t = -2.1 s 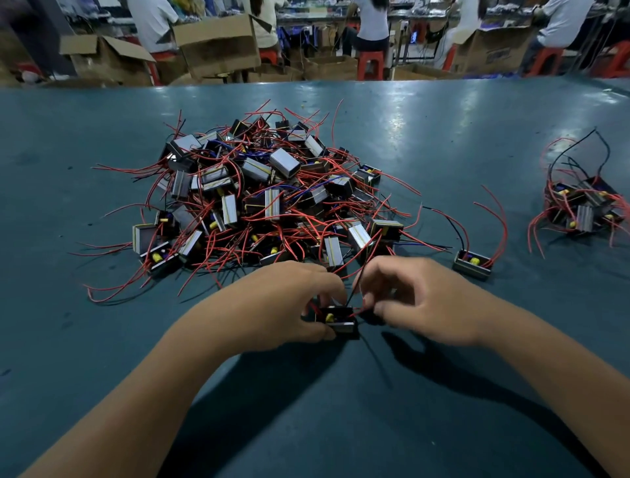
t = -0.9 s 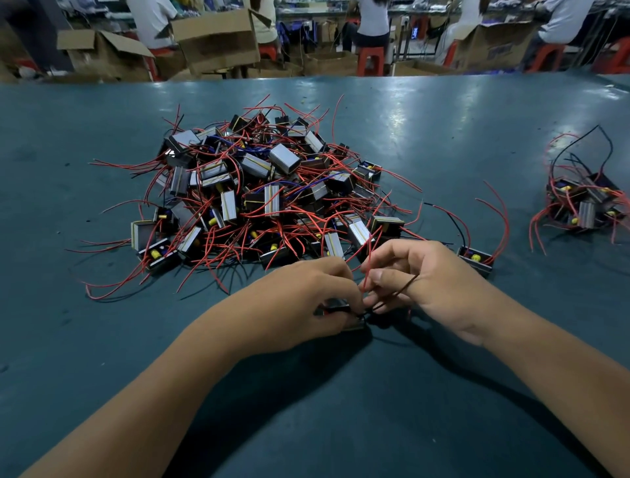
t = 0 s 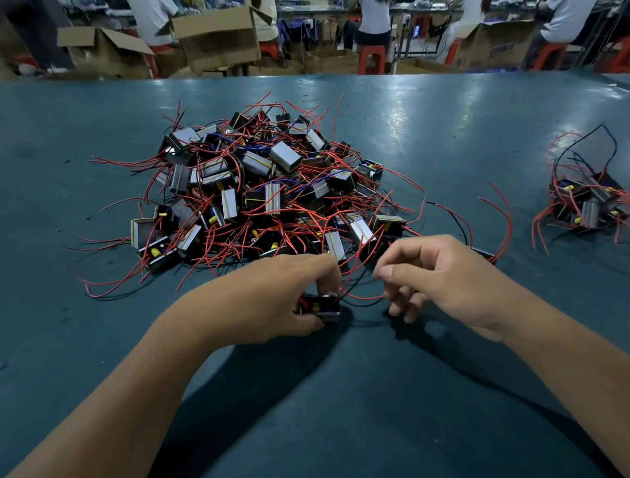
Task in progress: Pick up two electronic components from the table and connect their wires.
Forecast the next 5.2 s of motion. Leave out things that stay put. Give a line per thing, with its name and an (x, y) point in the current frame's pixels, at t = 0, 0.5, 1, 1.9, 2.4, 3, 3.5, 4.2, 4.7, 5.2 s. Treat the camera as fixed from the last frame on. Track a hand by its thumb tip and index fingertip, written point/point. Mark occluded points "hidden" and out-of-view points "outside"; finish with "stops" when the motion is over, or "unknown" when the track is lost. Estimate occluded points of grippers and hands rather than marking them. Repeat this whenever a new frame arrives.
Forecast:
black and silver module with red and black wires: (319, 309) (298, 310) stops
black and silver module with red and black wires: (390, 226) (390, 227) (417, 197) (382, 289) (408, 258) (395, 272) (389, 268) (394, 263) (387, 295) (380, 310)
left hand: (325, 325)/(334, 294) (309, 313)/(310, 291) (328, 244)/(320, 249) (275, 183)/(282, 197) (290, 227)/(283, 242) (369, 322)/(364, 294) (366, 260)/(355, 272) (367, 285)/(365, 257) (355, 292)/(363, 290) (349, 299)/(362, 294)
right hand: (378, 274)/(380, 283) (399, 236)/(387, 203) (414, 199)/(418, 187) (372, 307)/(373, 301) (403, 267)/(398, 266) (392, 268)/(391, 280) (396, 271)/(386, 283) (401, 263)/(388, 277) (389, 297)/(395, 309) (369, 327)/(372, 306)

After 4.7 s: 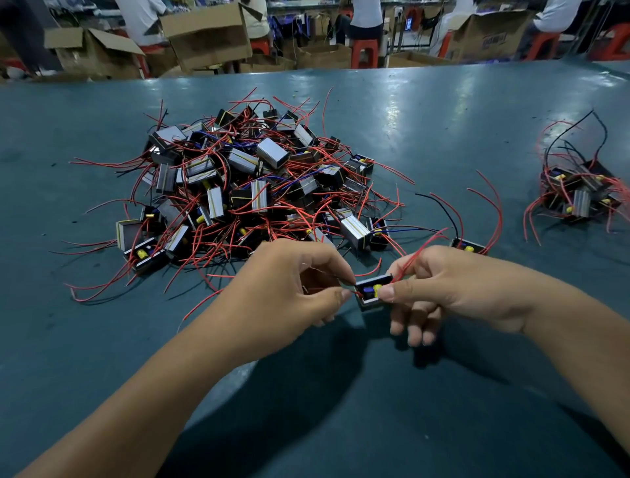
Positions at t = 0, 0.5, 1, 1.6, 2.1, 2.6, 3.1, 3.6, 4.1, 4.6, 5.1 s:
black and silver module with red and black wires: (285, 312) (285, 312) (285, 312) (285, 312) (285, 312) (291, 312) (292, 315) (293, 315) (296, 314) (297, 316) (295, 321)
black and silver module with red and black wires: (374, 292) (368, 307) (378, 307) (383, 299) (379, 296) (379, 300) (379, 297) (376, 300) (375, 299) (380, 297) (381, 297)
left hand: (343, 290)/(351, 287) (338, 297)/(350, 292) (333, 291)/(335, 278) (288, 241)/(301, 237) (288, 252)/(307, 260) (329, 267)/(316, 275) (337, 261)/(333, 269) (341, 266)/(343, 276) (337, 277)/(341, 289) (328, 285)/(330, 298) (325, 288)/(327, 301)
right hand: (377, 294)/(385, 306) (358, 325)/(361, 304) (349, 317)/(357, 304) (349, 295)/(358, 295) (360, 279)/(372, 281) (366, 275)/(374, 273) (357, 254)/(357, 272) (360, 261)/(356, 261) (359, 270)/(359, 275) (352, 279)/(353, 285) (350, 282)/(346, 285)

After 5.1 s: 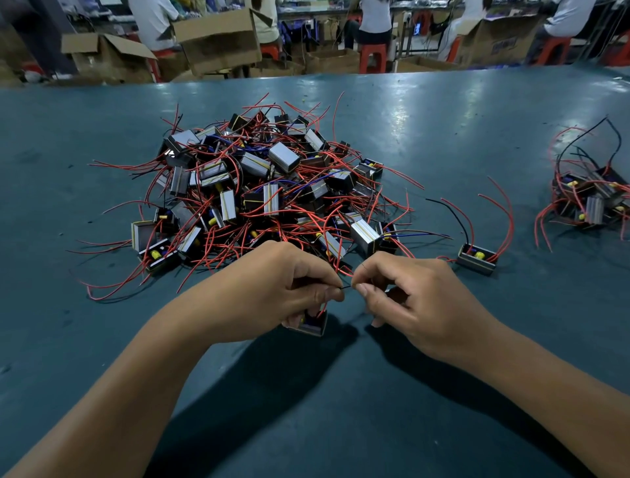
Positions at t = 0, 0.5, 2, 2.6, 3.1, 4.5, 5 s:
black and silver module with red and black wires: (307, 322) (307, 320) (315, 318) stops
left hand: (336, 291)/(337, 303) (327, 273)/(327, 288) (354, 266)/(347, 280) (358, 269)/(349, 281) (363, 258)/(348, 272) (357, 268)/(346, 272) (353, 266)/(341, 287)
right hand: (360, 285)/(357, 289) (362, 277)/(366, 266) (360, 260)/(357, 260) (365, 260)/(357, 261) (358, 269)/(354, 270) (357, 276)/(356, 280) (357, 273)/(357, 276)

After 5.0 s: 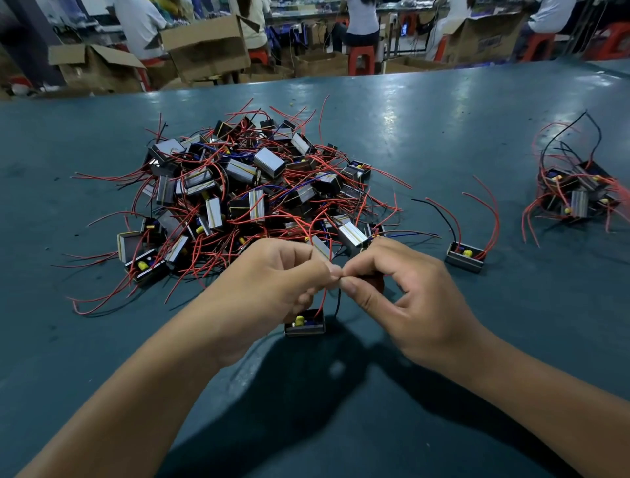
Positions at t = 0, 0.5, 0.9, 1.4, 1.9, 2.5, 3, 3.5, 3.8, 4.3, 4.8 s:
left hand: (339, 271)/(327, 292) (333, 278)/(332, 265) (342, 276)/(333, 282) (331, 277)/(335, 268) (345, 282)/(330, 274) (321, 262)/(321, 255) (331, 263)/(327, 256) (329, 259)/(325, 256) (333, 265)/(324, 262) (342, 275)/(333, 292) (342, 270)/(341, 260)

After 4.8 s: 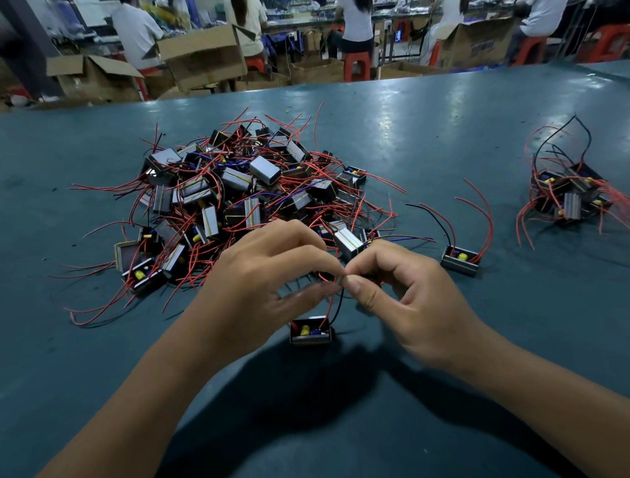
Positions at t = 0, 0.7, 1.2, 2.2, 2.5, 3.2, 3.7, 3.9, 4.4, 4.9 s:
left hand: (336, 277)/(335, 267) (341, 271)/(332, 286) (332, 273)/(327, 263) (337, 277)/(331, 298) (337, 277)/(330, 291) (334, 273)/(327, 276) (341, 273)/(332, 287) (332, 272)/(328, 293) (338, 274)/(332, 276) (334, 277)/(332, 294)

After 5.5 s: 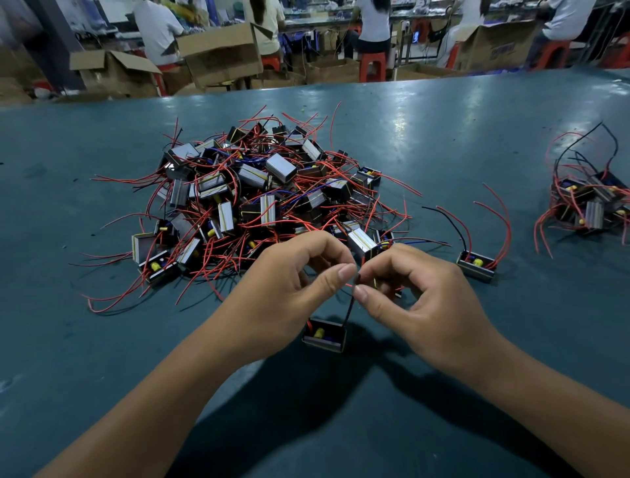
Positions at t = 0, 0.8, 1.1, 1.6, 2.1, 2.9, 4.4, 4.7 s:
black and silver module with red and black wires: (392, 296) (392, 299) (398, 304) (391, 314) (390, 316) (386, 318) (383, 313) (385, 312)
left hand: (351, 269)/(351, 275) (358, 268)/(352, 278) (347, 249)/(349, 259) (352, 275)/(359, 260) (337, 291)/(366, 263) (364, 291)/(362, 288) (361, 285)/(357, 290) (354, 275)/(362, 268)
right hand: (356, 289)/(360, 287) (357, 291)/(359, 295) (360, 284)/(365, 287) (393, 259)/(382, 250) (374, 276)/(371, 265) (372, 303)/(369, 303) (366, 273)/(360, 273) (366, 275)/(361, 278)

